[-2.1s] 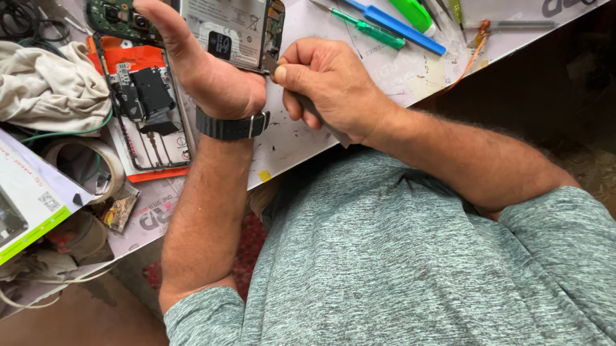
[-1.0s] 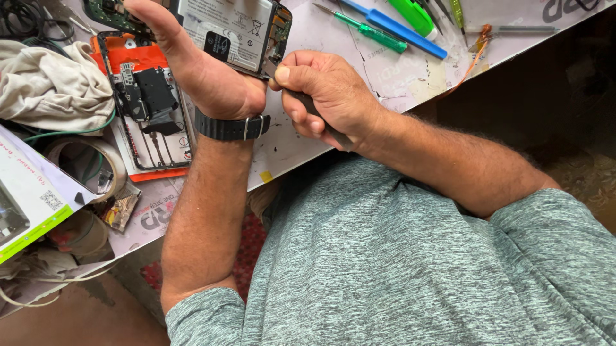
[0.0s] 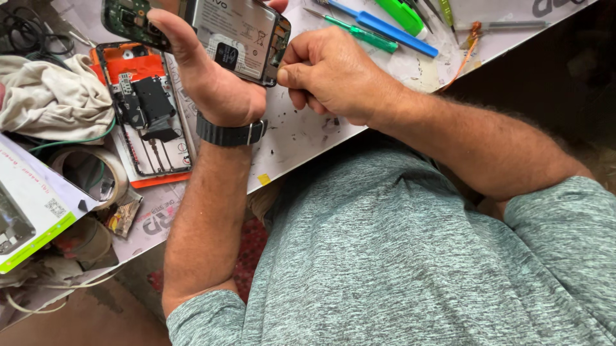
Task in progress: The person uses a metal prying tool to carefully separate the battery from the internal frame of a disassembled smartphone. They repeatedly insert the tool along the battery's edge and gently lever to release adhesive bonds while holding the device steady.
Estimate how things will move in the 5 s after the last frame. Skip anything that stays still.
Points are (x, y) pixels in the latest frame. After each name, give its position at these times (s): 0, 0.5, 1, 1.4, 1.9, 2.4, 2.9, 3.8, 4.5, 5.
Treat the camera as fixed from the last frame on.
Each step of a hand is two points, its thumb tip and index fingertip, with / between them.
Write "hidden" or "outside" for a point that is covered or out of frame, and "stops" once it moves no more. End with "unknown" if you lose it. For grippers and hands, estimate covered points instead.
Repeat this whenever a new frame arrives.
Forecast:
opened smartphone with exposed battery: (202, 27) (199, 28) (199, 25) (198, 20) (199, 22) (200, 16) (214, 9) (196, 0) (204, 9) (211, 16)
flat metal prying tool: (313, 100) (309, 99) (312, 95) (311, 89) (311, 90) (313, 89) (319, 91) (322, 87) (322, 83) (317, 85)
small green screwdriver: (356, 32) (356, 32) (356, 32) (356, 32) (356, 32) (356, 32) (356, 32) (356, 32) (381, 27) (337, 80)
left hand: (153, 31)/(233, 5) (152, 30)/(206, 3) (160, 35)/outside (159, 31)/outside (157, 34)/outside (147, 10)/outside (223, 22)/outside (200, 22)/outside (184, 10)/outside (183, 7)/outside
right hand: (278, 73)/(284, 84) (277, 71)/(277, 81) (277, 66)/(278, 77) (277, 63)/(282, 76) (281, 65)/(286, 77) (280, 62)/(284, 77) (285, 85)/(291, 82) (401, 21)/(405, 14) (385, 34)/(375, 21) (357, 99)/(364, 70)

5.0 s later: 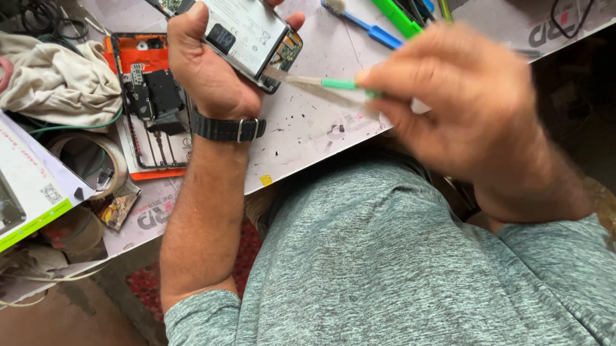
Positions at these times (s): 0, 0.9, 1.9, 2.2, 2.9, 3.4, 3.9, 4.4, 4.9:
opened smartphone with exposed battery: (221, 17) (240, 21) (243, 24) (238, 23) (230, 24) (229, 23) (229, 23) (228, 25) (233, 28)
flat metal prying tool: (320, 91) (315, 125) (316, 120) (313, 118) (306, 118) (303, 119) (302, 119) (303, 119) (314, 114)
small green screwdriver: (348, 86) (335, 80) (329, 87) (325, 87) (313, 92) (312, 92) (311, 93) (311, 94) (330, 87)
left hand: (195, 7)/outside (204, 8)/outside (213, 5)/outside (207, 2)/outside (193, 1)/outside (189, 1)/outside outside (192, 2)/outside (204, 4)/outside
right hand: (363, 106)/(373, 78) (334, 87)/(336, 76) (325, 94)/(314, 79) (322, 92)/(309, 80) (318, 100)/(304, 83) (315, 101)/(304, 87) (315, 101)/(303, 88) (311, 101)/(300, 89) (336, 91)/(323, 79)

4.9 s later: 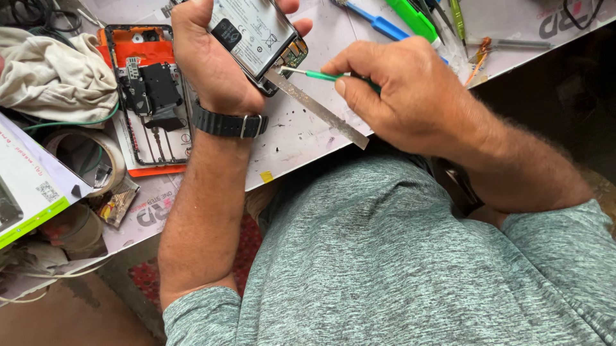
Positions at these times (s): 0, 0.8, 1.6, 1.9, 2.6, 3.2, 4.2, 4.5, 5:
opened smartphone with exposed battery: (234, 17) outside (203, 8) (214, 17) (221, 27) (226, 28) (230, 30) (227, 29) (202, 25)
flat metal prying tool: (317, 108) (325, 92) (304, 94) (312, 98) (303, 111) (299, 107) (311, 84) (307, 88) (297, 91)
small green screwdriver: (333, 79) (347, 66) (322, 69) (322, 71) (311, 87) (307, 82) (316, 85) (294, 57) (285, 70)
left hand: outside outside outside outside (169, 1)/outside outside (182, 17)/(212, 13) (184, 15)/(220, 5) (157, 7)/outside
right hand: (339, 83)/(326, 71) (335, 100)/(324, 75) (300, 97)/(295, 92) (307, 99)/(303, 92) (293, 110)/(297, 108) (293, 105)/(301, 108) (317, 89)/(306, 75) (293, 88)/(289, 51) (287, 94)/(293, 69)

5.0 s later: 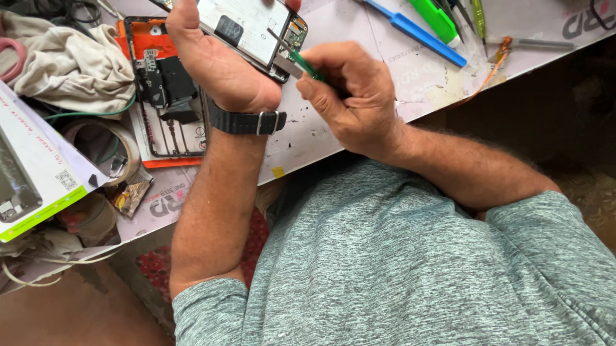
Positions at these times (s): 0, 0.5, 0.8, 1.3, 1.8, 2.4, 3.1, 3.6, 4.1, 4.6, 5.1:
opened smartphone with exposed battery: (223, 14) (209, 11) (205, 13) (198, 14) (195, 12) (197, 12) (198, 12) (205, 13) (215, 13) (214, 10) (213, 8)
small green screwdriver: (302, 62) (309, 85) (308, 81) (309, 79) (308, 75) (309, 75) (302, 83) (298, 89) stops
left hand: outside (164, 5)/outside (158, 12)/(194, 1) (153, 24)/(180, 1) (140, 16)/outside (150, 17)/outside (155, 13)/outside (161, 13)/outside (143, 12)/outside (146, 7)/outside (145, 8)/outside
right hand: (303, 86)/(310, 62) (309, 92)/(311, 83) (312, 89)/(313, 83) (314, 82)/(314, 82) (317, 76)/(317, 74) (315, 75)/(316, 76) (305, 86)/(303, 77) (295, 93)/(295, 85) stops

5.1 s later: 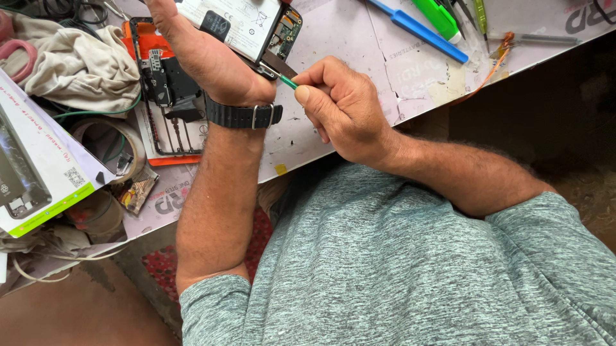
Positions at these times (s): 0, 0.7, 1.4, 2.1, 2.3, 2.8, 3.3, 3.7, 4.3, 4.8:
opened smartphone with exposed battery: (217, 10) (217, 12) (219, 10) (212, 10) (204, 9) (196, 5) (205, 6) (203, 7) (210, 5) (198, 11)
flat metal prying tool: (306, 85) (306, 84) (307, 86) (305, 86) (308, 81) (311, 71) (318, 74) (317, 75) (333, 61) (312, 25)
small green screwdriver: (299, 88) (298, 89) (298, 89) (297, 91) (299, 86) (298, 84) (300, 89) (296, 90) (310, 90) (313, 92)
left hand: (151, 11)/outside (151, 13)/outside (150, 11)/outside (149, 11)/outside (151, 13)/outside (147, 16)/outside (156, 3)/outside (149, 3)/outside (167, 7)/outside (158, 24)/outside
right hand: (301, 91)/(297, 90) (303, 90)/(298, 91) (303, 90)/(298, 91) (299, 93)/(296, 93) (299, 90)/(302, 87) (293, 92)/(302, 81) (296, 88)/(302, 87) (292, 91)/(300, 92) (302, 92)/(315, 87) (306, 99)/(322, 94)

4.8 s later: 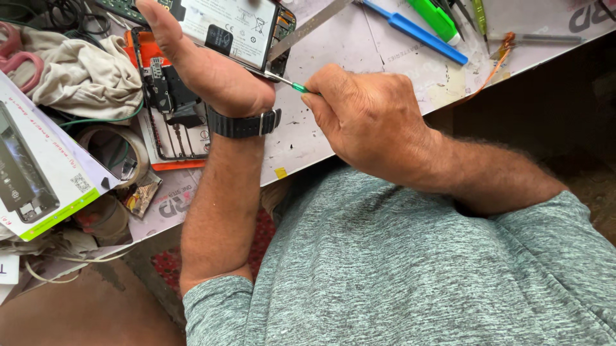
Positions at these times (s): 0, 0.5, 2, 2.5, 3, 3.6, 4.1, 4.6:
opened smartphone with exposed battery: (197, 15) (193, 19) outside outside (208, 10) (197, 14) (191, 9) (197, 9)
flat metal prying tool: (311, 25) (312, 26) (332, 91) (332, 101) (331, 99) (315, 106) (307, 95) (307, 94)
small green screwdriver: (310, 92) (305, 94) (322, 72) (325, 51) (318, 48) (306, 45) stops
left hand: (159, 30)/outside (190, 58)/(166, 10) (181, 8)/outside (146, 1)/outside (157, 11)/outside (168, 25)/outside (235, 49)/(169, 8) (149, 9)/outside
right hand: (303, 100)/(319, 94) (299, 103)/(309, 92) (311, 103)/(317, 80) (310, 75)/(309, 85) (304, 75)/(306, 84) (292, 75)/(295, 82) (288, 73)/(286, 77) (290, 73)/(291, 79)

